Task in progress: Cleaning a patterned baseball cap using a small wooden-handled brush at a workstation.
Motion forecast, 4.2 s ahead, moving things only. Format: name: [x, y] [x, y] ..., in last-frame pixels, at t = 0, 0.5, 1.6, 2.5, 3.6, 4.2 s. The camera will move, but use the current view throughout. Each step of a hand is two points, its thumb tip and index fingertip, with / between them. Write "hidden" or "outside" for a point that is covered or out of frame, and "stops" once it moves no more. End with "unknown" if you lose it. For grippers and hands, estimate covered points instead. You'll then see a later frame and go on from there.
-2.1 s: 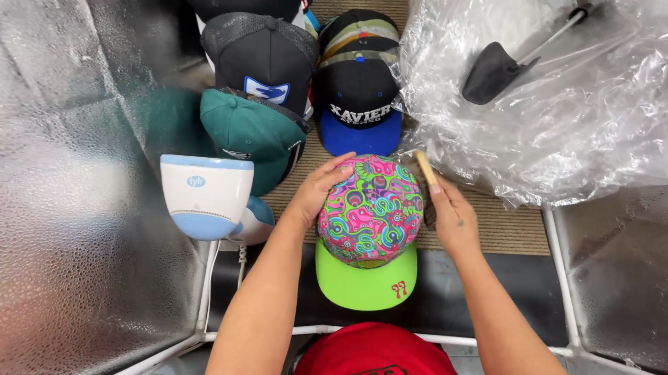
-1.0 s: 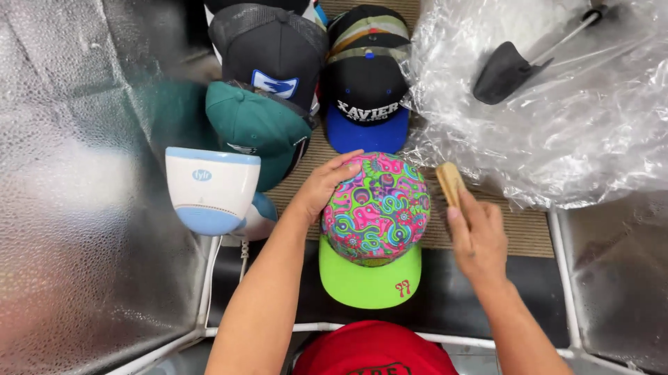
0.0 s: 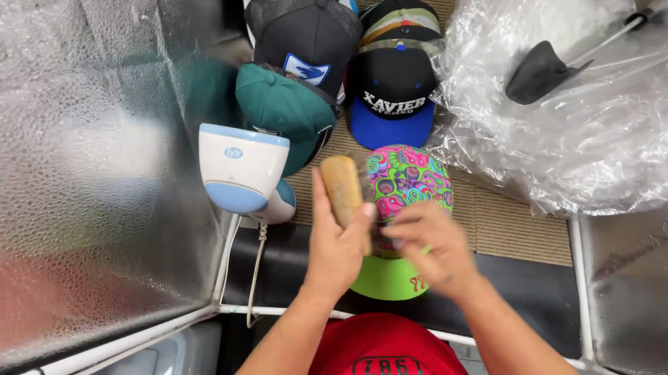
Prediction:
small wooden-handled brush: [344, 194] [325, 205] [349, 246] [338, 217] [369, 260] [322, 245]
left hand: [367, 206]/[316, 171] [336, 220]/[317, 192] [348, 251]/[357, 244] [348, 231]/[319, 201] [355, 260]/[383, 258] [318, 252]/[317, 245]
right hand: [399, 241]/[386, 234] [395, 159]/[381, 153] [380, 153]/[379, 153] [382, 154]/[379, 153] stops

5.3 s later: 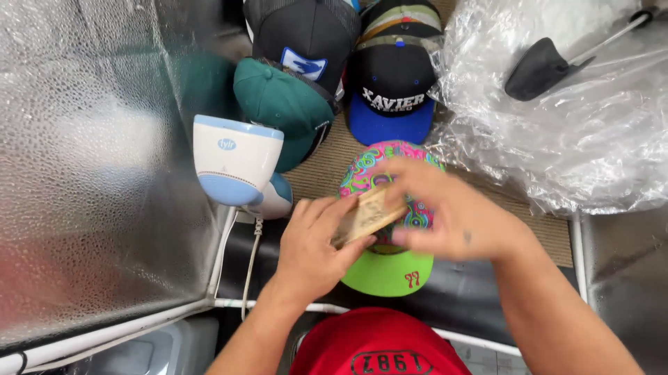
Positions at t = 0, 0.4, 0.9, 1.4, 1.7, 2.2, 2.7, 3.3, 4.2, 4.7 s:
small wooden-handled brush: [371, 215] [401, 259] [463, 244] [423, 262] [463, 241] [447, 253] [394, 259] [460, 232] [416, 288] [354, 257]
left hand: [375, 238]/[357, 197] [395, 159]/[387, 133] [414, 162]/[411, 140] stops
right hand: [390, 237]/[387, 205] [416, 294]/[429, 282] [475, 251]/[483, 234] [436, 269]/[435, 259] [474, 247]/[473, 231] [461, 262]/[461, 244] [407, 270]/[409, 253] [445, 247]/[476, 224] [421, 312]/[423, 271] [356, 287]/[364, 244]

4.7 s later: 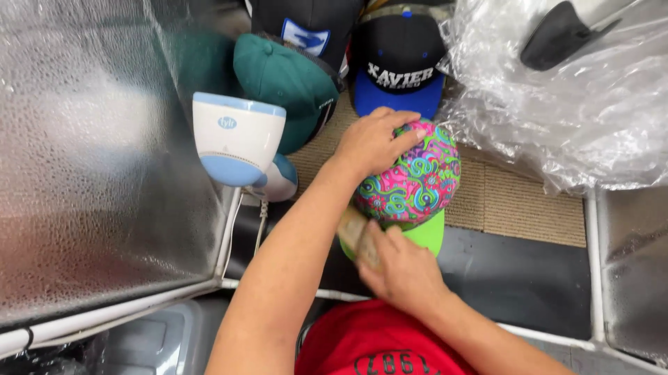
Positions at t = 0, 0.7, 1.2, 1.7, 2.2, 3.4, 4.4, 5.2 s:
small wooden-handled brush: [360, 236] [438, 260] [411, 263] [483, 215] [352, 235] [425, 222] [482, 177] [439, 176]
left hand: [422, 134]/[418, 115] [420, 129]/[418, 114] [421, 131]/[417, 114] [420, 130]/[416, 114] [422, 131]/[419, 113] [414, 121]/[409, 108] [410, 120]/[407, 106] [403, 116]/[404, 107]
right hand: [362, 266]/[371, 223] [454, 275]/[448, 253] [433, 267]/[423, 252] [496, 231]/[501, 205] [357, 265]/[363, 241] [419, 247]/[447, 209] [476, 200]/[498, 168] [446, 207]/[452, 172]

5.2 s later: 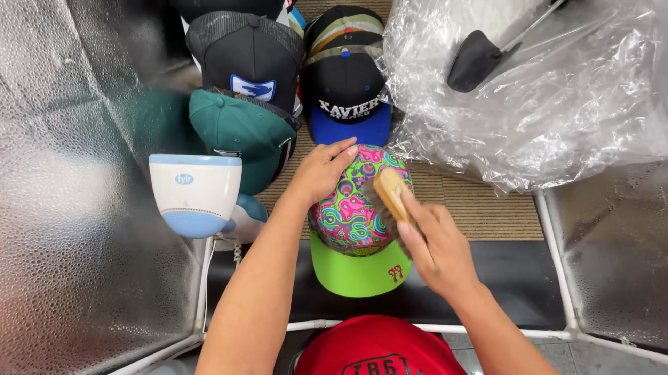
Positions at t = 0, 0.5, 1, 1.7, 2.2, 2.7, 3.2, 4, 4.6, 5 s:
small wooden-handled brush: [394, 200] [419, 166] [428, 200] [415, 187] [393, 147] [435, 173] [395, 174] [375, 170] [366, 151] [370, 135]
left hand: [354, 149]/[355, 140] [343, 147]/[346, 145] [342, 147]/[344, 147] [366, 227]/[348, 196] [366, 228]/[338, 195] [366, 233]/[338, 200] [366, 235]/[340, 201] [381, 201]/[353, 165] [363, 165]/[355, 150] [373, 136]/[363, 128]
right hand: [404, 228]/[405, 194] [424, 172]/[427, 159] [438, 199]/[433, 194] [421, 195]/[418, 192] [408, 151]/[404, 145] [446, 183]/[445, 169] [409, 199]/[410, 174] [373, 191]/[379, 160] [348, 224]/[350, 203] [348, 217]/[351, 197]

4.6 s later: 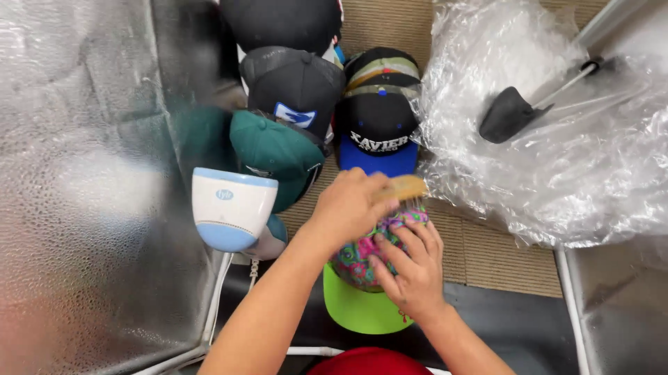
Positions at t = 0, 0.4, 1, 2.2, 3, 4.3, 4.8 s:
small wooden-handled brush: [397, 191] [401, 175] [337, 188] [370, 217] [329, 245] [390, 250] [325, 234]
left hand: [393, 204]/[386, 188] [404, 177]/[394, 167] [335, 193]/[330, 197] [375, 238]/[367, 218] [334, 268]/[317, 240] [386, 284]/[388, 261] [327, 258]/[313, 233]
right hand: [372, 259]/[376, 239] [372, 252]/[378, 233] [383, 250]/[395, 228] [414, 208]/[415, 202] [409, 201]/[417, 198] [413, 201]/[418, 200] [414, 201]/[418, 199]

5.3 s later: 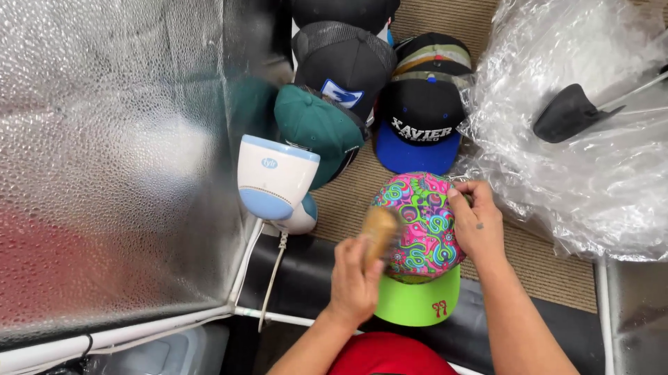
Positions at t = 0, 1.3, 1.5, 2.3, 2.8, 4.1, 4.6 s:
small wooden-handled brush: [379, 235] [359, 206] [362, 205] [437, 166] [454, 182] [392, 166] hidden
left hand: [377, 264]/[363, 237] [363, 220]/[356, 209] [364, 222]/[355, 206] [427, 176]/[430, 160] [443, 191]/[446, 175] [389, 166]/[381, 170] [406, 168]/[381, 169]
right hand: [453, 193]/[457, 193] [457, 192]/[459, 192] [458, 190]/[463, 192] [415, 239]/[427, 230] stops

